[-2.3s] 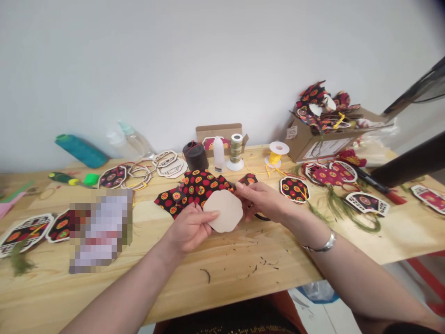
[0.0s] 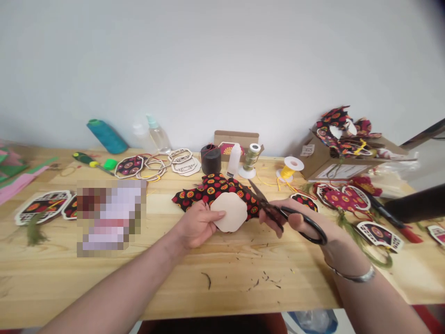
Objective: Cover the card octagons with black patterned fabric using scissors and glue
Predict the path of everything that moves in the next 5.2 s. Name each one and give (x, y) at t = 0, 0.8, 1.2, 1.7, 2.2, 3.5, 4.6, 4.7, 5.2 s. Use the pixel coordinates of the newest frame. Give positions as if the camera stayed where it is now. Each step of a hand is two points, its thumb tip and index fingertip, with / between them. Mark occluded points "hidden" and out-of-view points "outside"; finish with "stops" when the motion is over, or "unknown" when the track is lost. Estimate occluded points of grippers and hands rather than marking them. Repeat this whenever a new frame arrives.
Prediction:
black scissors: (282, 212) (282, 219) (281, 217) (280, 218) (276, 217) stops
right hand: (288, 216)/(269, 224) (282, 223)/(278, 233) (280, 222)/(283, 238) (280, 223)/(277, 236) (279, 219)/(277, 236) (275, 218)/(280, 233) (271, 219)/(270, 230) (271, 218)/(269, 231) (276, 218)/(275, 234)

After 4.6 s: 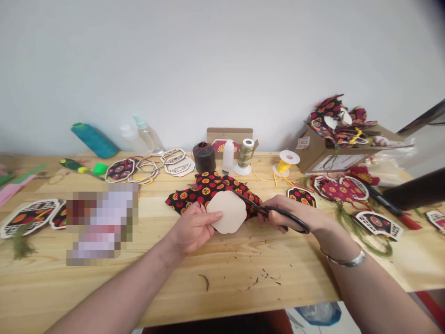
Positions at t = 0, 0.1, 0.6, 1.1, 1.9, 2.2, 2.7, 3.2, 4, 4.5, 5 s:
cream card octagon: (226, 212) (226, 212) (228, 214) (228, 213) (227, 216) (227, 215) (230, 221) (231, 225) (230, 224) (232, 226) (233, 228)
black scissors: (268, 212) (267, 211) (267, 213) (266, 212) (270, 210) (270, 205) (275, 208) (279, 213) (277, 214) (275, 214) (273, 215)
left hand: (227, 210)/(230, 204) (228, 211)/(230, 205) (229, 213)/(231, 207) (229, 213)/(233, 206) (231, 216)/(233, 212) (229, 216)/(232, 212) (231, 222)/(235, 210) (231, 227)/(236, 216) (232, 225)/(235, 218) (233, 228)/(234, 222) (234, 229)/(230, 226)
right hand: (266, 215)/(267, 227) (266, 215)/(266, 227) (270, 215)/(272, 231) (264, 217)/(267, 228) (267, 218)/(276, 224) (267, 214)/(273, 221) (271, 222)/(282, 222) (274, 231)/(282, 228) (278, 226)/(284, 225) (278, 228)/(283, 225) (265, 232)/(281, 228)

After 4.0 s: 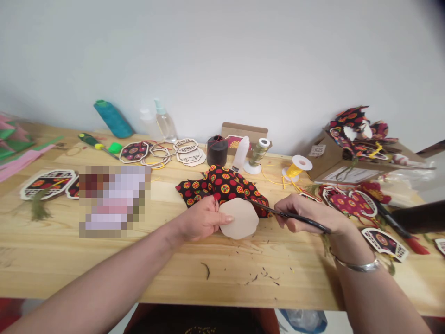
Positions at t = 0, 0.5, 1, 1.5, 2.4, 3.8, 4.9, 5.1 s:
cream card octagon: (238, 218) (239, 220) (240, 223) (240, 224) (240, 228) (237, 236) stops
black patterned fabric: (222, 186) (223, 187) (223, 188) (223, 189) (219, 191) (217, 194) stops
black scissors: (286, 215) (284, 215) (282, 216) (283, 218) (284, 214) (279, 215) (271, 218) (271, 218)
left hand: (241, 220)/(244, 213) (242, 222)/(242, 217) (241, 224)/(236, 221) (241, 225)/(231, 219) (243, 232)/(229, 220) (241, 242)/(243, 236) stops
right hand: (288, 227)/(290, 228) (288, 229)/(289, 227) (273, 231)/(287, 230) (275, 234)/(291, 228) (277, 236)/(301, 223) (273, 237)/(296, 224) (266, 235)/(282, 225) (266, 237)/(284, 226)

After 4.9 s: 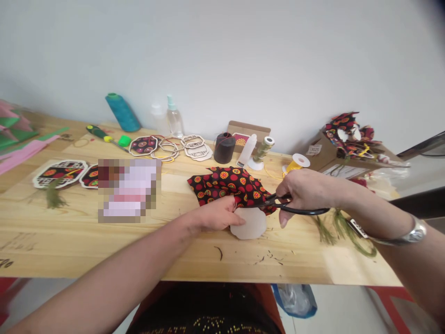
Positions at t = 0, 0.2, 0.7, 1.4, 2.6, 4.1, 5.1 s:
cream card octagon: (248, 223) (248, 222) (248, 223) (247, 220) (244, 208) (242, 214) (245, 196)
black patterned fabric: (230, 186) (230, 186) (230, 187) (229, 185) (225, 179) (226, 181) (221, 176)
black scissors: (280, 204) (280, 205) (280, 206) (283, 202) (269, 217) stops
left hand: (249, 227)/(254, 222) (249, 227)/(252, 223) (250, 227)/(254, 223) (249, 223)/(241, 219) (248, 209)/(247, 202) (243, 212)/(230, 203) (251, 199)/(250, 191)
right hand: (274, 220)/(287, 212) (274, 221)/(289, 212) (272, 225)/(286, 214) (281, 221)/(296, 207) (242, 195)/(246, 198) (242, 199)/(241, 203) (250, 183)/(250, 189)

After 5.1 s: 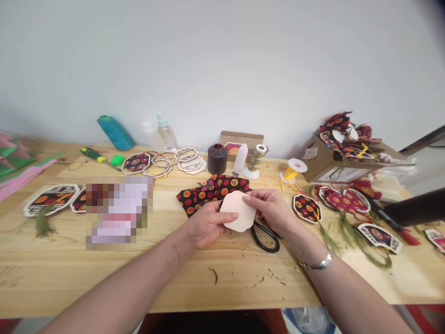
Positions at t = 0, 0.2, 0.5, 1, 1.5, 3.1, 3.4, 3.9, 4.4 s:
cream card octagon: (238, 211) (237, 211) (236, 210) (235, 209) (234, 207) (233, 223) (235, 231) (235, 237) (235, 237)
black patterned fabric: (212, 191) (213, 191) (211, 190) (212, 190) (222, 187) (225, 191) (224, 193) stops
black scissors: (262, 233) (262, 233) (262, 233) (262, 233) (262, 229) hidden (278, 223) (274, 226) (273, 225)
left hand: (243, 215)/(243, 204) (245, 214)/(244, 208) (245, 212)/(245, 206) (243, 211)/(243, 202) (241, 211)/(240, 197) (235, 223)/(230, 199) (236, 233)/(235, 205) (234, 238)/(240, 209) (235, 238)/(239, 209)
right hand: (242, 197)/(244, 202) (242, 197)/(243, 202) (241, 196)/(241, 200) (241, 197)/(240, 199) (262, 215)/(264, 218) unknown

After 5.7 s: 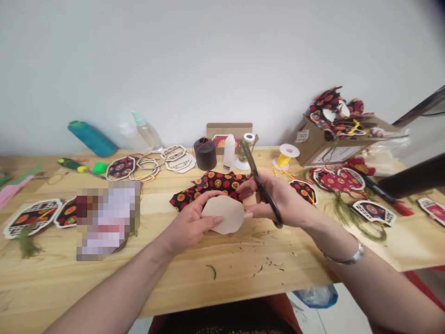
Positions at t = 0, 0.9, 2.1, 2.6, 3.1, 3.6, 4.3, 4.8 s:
black scissors: (261, 186) (253, 191) (265, 208) (263, 208) (267, 205) (260, 209) (252, 188) (235, 181)
left hand: (225, 216)/(223, 195) (227, 216)/(229, 201) (222, 212)/(224, 198) (222, 213)/(222, 198) (222, 213)/(224, 198) (223, 216)/(226, 202) (223, 215)/(227, 199) (226, 218)/(232, 204)
right hand: (244, 220)/(251, 194) (233, 207)/(243, 197) (251, 220)/(267, 217) (249, 221)/(265, 222) (254, 222)/(260, 214) (247, 230)/(260, 219) (250, 193)/(259, 194) (231, 209)/(230, 196)

